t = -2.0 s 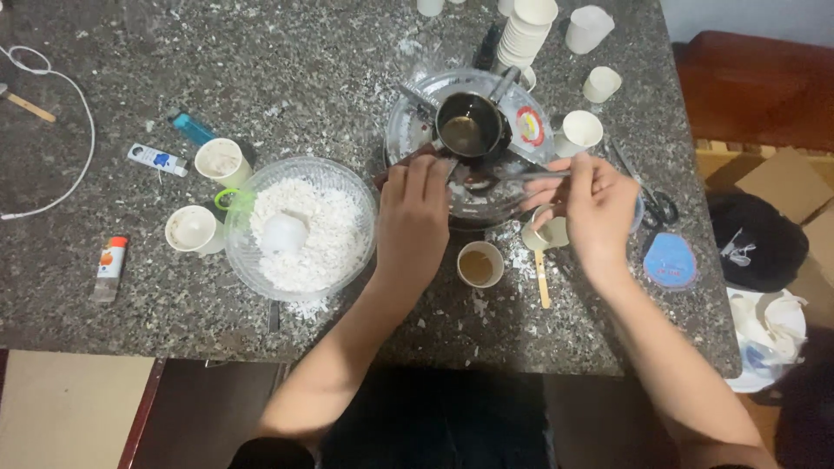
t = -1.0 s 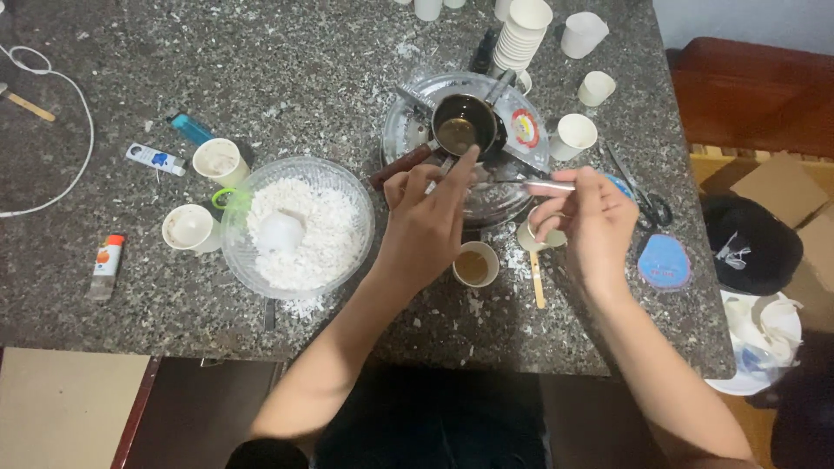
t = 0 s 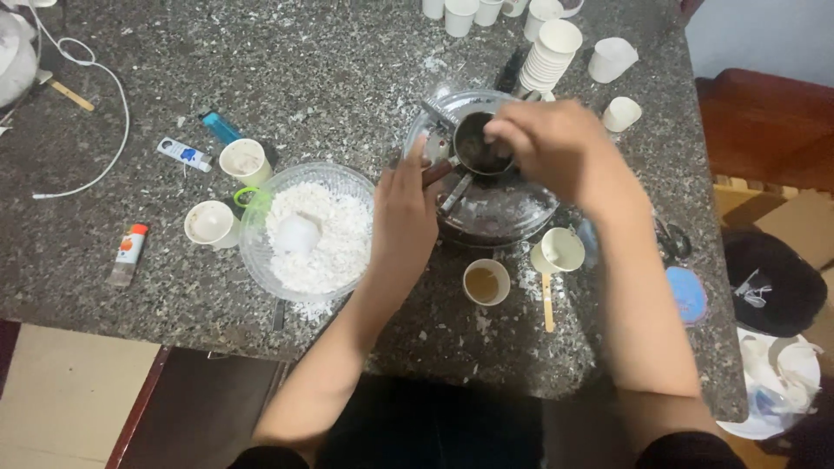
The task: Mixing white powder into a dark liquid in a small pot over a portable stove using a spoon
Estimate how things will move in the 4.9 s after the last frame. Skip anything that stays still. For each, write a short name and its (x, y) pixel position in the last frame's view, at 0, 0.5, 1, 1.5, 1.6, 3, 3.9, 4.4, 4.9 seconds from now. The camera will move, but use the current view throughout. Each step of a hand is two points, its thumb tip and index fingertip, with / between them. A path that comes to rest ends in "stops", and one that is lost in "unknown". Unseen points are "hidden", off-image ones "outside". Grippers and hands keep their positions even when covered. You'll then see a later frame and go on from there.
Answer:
left hand: (435, 181)/(421, 136) (435, 186)/(414, 138) (436, 185)/(405, 141) (436, 185)/(407, 145) (435, 185)/(407, 144) (443, 184)/(417, 145) stops
right hand: (485, 125)/(495, 151) (477, 120)/(487, 127) (502, 119)/(518, 137) (481, 127)/(501, 159) (482, 125)/(494, 148) (491, 135)/(493, 162) (503, 142)/(510, 156) (498, 150)/(504, 177) (487, 136)/(490, 162)

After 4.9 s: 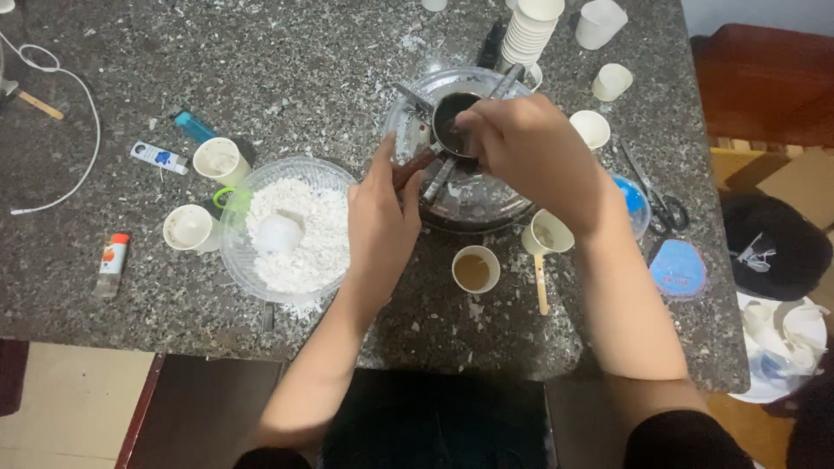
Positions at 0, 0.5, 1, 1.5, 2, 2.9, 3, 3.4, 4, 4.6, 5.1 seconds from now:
small metal pot with wooden handle: (459, 125) (465, 127) (463, 126) (460, 126) (462, 127) (459, 106) (460, 106) (477, 118) (443, 221) (459, 240) (458, 244)
metal spoon: hidden hidden (473, 129) hidden hidden (491, 99) (489, 95) (534, 135) (536, 215) (550, 256) (556, 264)
left hand: (420, 173)/(393, 135) (424, 172)/(398, 129) (421, 176)/(391, 130) (420, 175)/(395, 133) (420, 175)/(396, 136) (403, 172)/(368, 126) (403, 172)/(368, 126) (417, 181)/(379, 130) (379, 282)/(343, 242) (404, 304)/(376, 272) (409, 307)/(388, 282)
right hand: (460, 122)/(466, 149) (494, 106)/(500, 137) (485, 131)/(495, 160) (471, 133)/(468, 152) (477, 122)/(490, 146) (518, 77)/(500, 110) (520, 74)/(499, 100) (567, 127)/(536, 126) (631, 217)/(574, 211) (651, 261)/(593, 246) (658, 277)/(602, 259)

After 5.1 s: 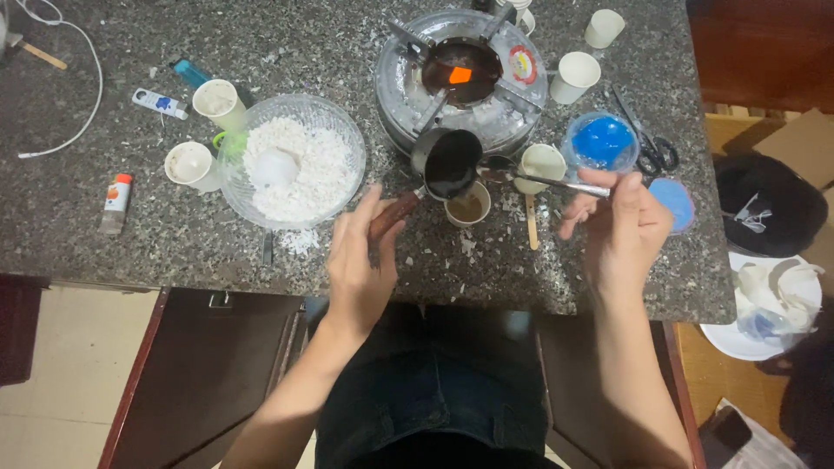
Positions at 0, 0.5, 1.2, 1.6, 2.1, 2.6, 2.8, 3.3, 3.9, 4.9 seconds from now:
small metal pot with wooden handle: (447, 163) (452, 161) (470, 159) (463, 51) (467, 51) (472, 44) (457, 31) stops
metal spoon: (542, 180) (558, 186) (576, 188) (578, 186) (599, 181) (579, 191) (562, 178) (331, 150) (345, 146) (519, 12)
clear plastic bowl of white powder: (292, 162) (292, 162) (292, 162) (292, 162) (292, 162) (292, 162) (292, 162) (288, 156) (282, 127) (333, 41)
left hand: (400, 221)/(378, 187) (396, 223)/(383, 194) (403, 219)/(382, 191) (411, 105)/(355, 53) (417, 88)/(393, 41) (415, 98)/(386, 54) (365, 143)/(342, 104) (259, 202)/(193, 180) (242, 169)/(184, 143) (292, 81)/(234, 43)
right hand: (638, 180)/(586, 174) (650, 191)/(599, 188) (674, 198)/(618, 189) (682, 201)/(627, 195) (705, 196)/(646, 185) (682, 204)/(619, 197) (639, 187)/(600, 180) (338, 174)/(326, 162) (385, 128)/(354, 138) outside/(544, 4)

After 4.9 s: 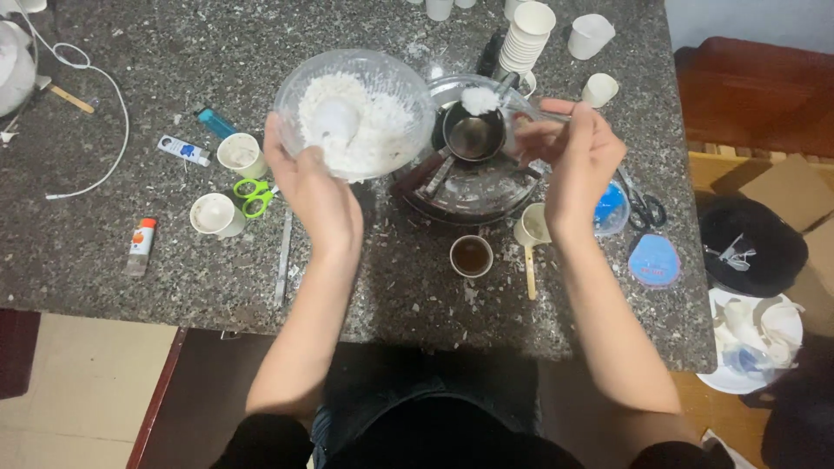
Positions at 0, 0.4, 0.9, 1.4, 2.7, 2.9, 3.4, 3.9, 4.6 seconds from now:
metal spoon: (524, 109) (512, 111) (413, 122) (437, 117) (403, 149) (400, 147) (436, 120) (510, 123) (431, 144)
clear plastic bowl of white powder: (354, 115) (346, 128) (357, 144) (362, 137) (351, 125) (352, 128) (361, 116) (357, 117) (365, 119)
left hand: (317, 155)/(266, 120) (303, 156)/(257, 119) (303, 159)/(287, 111) (311, 154)/(280, 111) (306, 159)/(262, 110) (311, 160)/(264, 113) (322, 151)/(271, 107) (320, 151)/(272, 107) (327, 155)/(279, 107)
right hand: (583, 107)/(545, 104) (571, 113)/(534, 112) (438, 93)/(417, 118) (470, 78)/(443, 108) (432, 122)/(409, 141) (432, 112)/(406, 135) (483, 94)/(449, 105) (549, 110)/(526, 119) (465, 113)/(435, 139)

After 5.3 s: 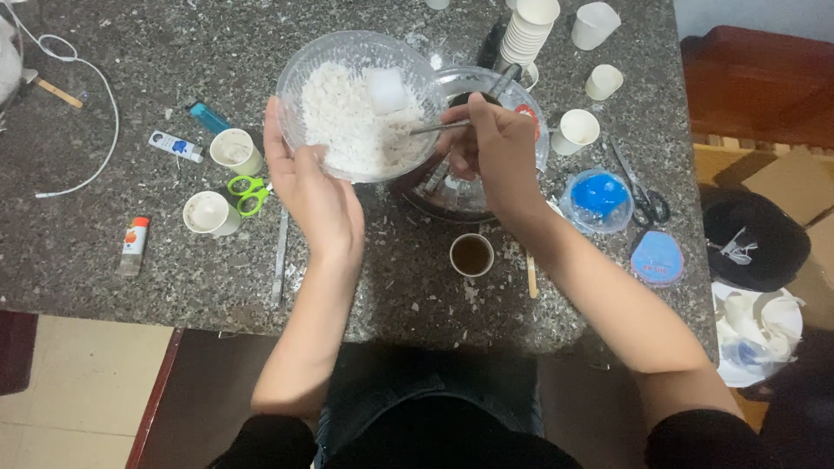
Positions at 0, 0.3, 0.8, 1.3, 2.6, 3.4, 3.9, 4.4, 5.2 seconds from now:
metal spoon: (437, 128) (450, 115) (509, 107) (431, 126) (509, 104) (367, 132) (403, 114) (500, 118) (484, 127)
clear plastic bowl of white powder: (358, 107) (358, 107) (349, 106) (359, 104) (325, 121) (328, 125) (341, 127) (319, 144) (318, 157)
left hand: (322, 149)/(270, 103) (320, 148)/(269, 102) (312, 150)/(260, 106) (320, 150)/(267, 104) (297, 172)/(236, 130) (303, 176)/(239, 135) (309, 177)/(251, 135) (291, 180)/(239, 149) (414, 182)/(403, 164)
right hand: (474, 93)/(441, 116) (491, 85)/(456, 105) (556, 96)/(524, 106) (470, 105)/(453, 120) (554, 104)/(521, 112) (386, 101)/(369, 123) (449, 79)/(420, 99) (526, 117)/(511, 118) (491, 116)/(493, 130)

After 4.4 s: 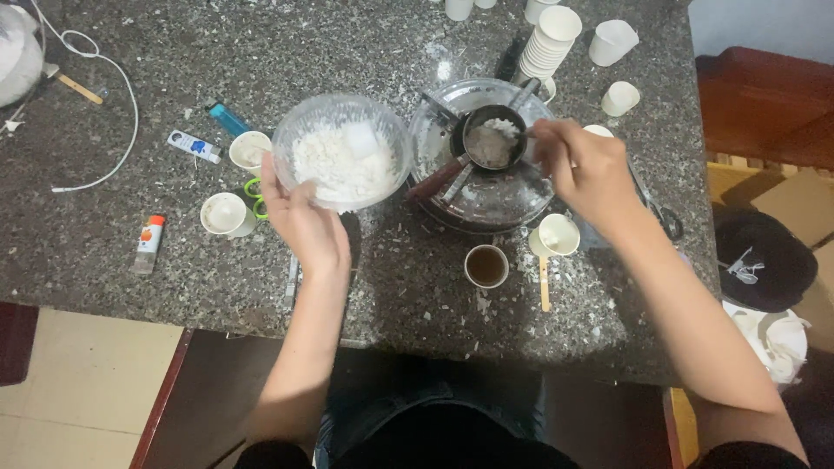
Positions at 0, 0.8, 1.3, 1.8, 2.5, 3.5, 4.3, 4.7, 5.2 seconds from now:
metal spoon: (524, 133) (509, 141) (496, 137) (489, 140) (499, 114) (497, 126) (511, 132) (498, 129) (529, 111)
left hand: (313, 186)/(262, 154) (435, 193)/(424, 175) (444, 178)/(431, 162) (435, 175)/(432, 160) (436, 167)/(431, 154) (433, 160)/(430, 146) (432, 167)/(434, 152) stops
right hand: (550, 133)/(535, 134) (517, 131)/(518, 145) (490, 124)/(503, 141) (485, 112)/(496, 138) (500, 104)/(511, 117) (495, 100)/(498, 131) (510, 137)/(509, 139) (503, 122)/(502, 146) (575, 67)/(546, 97)

